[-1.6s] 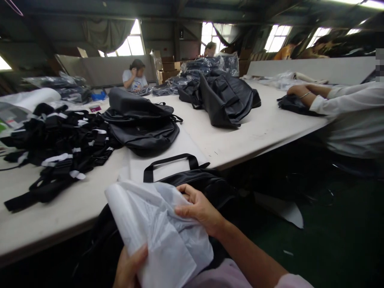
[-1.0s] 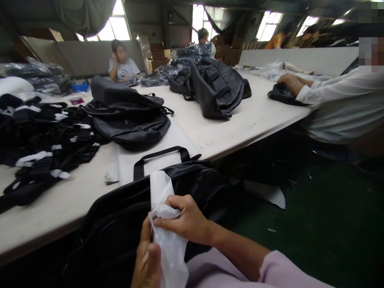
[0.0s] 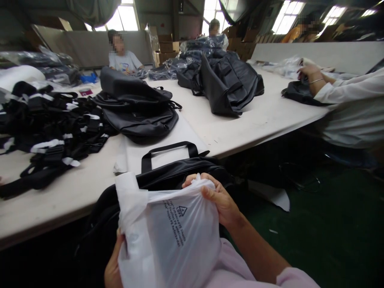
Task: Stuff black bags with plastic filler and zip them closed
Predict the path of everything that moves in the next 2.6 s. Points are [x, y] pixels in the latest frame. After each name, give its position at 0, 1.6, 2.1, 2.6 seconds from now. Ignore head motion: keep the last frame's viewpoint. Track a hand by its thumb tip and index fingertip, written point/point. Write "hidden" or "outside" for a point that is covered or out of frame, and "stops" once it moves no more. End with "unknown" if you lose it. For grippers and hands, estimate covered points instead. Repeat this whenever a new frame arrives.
roll of white plastic bags: [132, 224] hidden [74, 148] [110, 136]
white plastic filler sheet: [186, 228] [219, 223] hidden hidden
right hand: [203, 189]/[204, 192] [212, 228]/[227, 226] unknown

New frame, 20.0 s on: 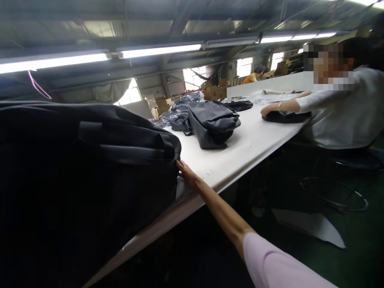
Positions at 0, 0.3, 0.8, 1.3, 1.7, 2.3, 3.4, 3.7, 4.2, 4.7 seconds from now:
black bag with handles: [84, 184] [87, 185] [173, 253] [163, 273] [162, 260] [165, 252] [168, 282] outside [162, 278] [158, 264]
right hand: [176, 162]/[171, 161] [192, 164]/[189, 158] [218, 193]/[221, 189] [205, 206]/[210, 201] [206, 206]/[208, 202] [189, 238]/[186, 213] [180, 245]/[181, 245] [181, 247]/[182, 247] [180, 245]/[180, 245] [187, 247]/[188, 245]

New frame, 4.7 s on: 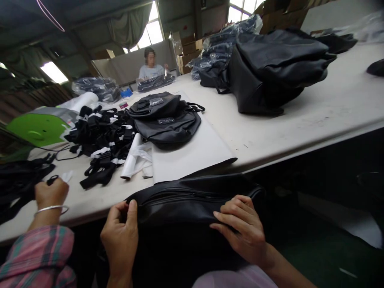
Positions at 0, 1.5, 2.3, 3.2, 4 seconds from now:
black bag with handles: [180, 224] [176, 232] [178, 236] [193, 203] [196, 204]
left hand: [133, 202]/[130, 206] [155, 280]/[174, 259] [164, 258]/[176, 249] [125, 190]/[125, 186] [116, 164]/[111, 163]
right hand: [213, 219]/[216, 219] [212, 186]/[219, 184] unknown

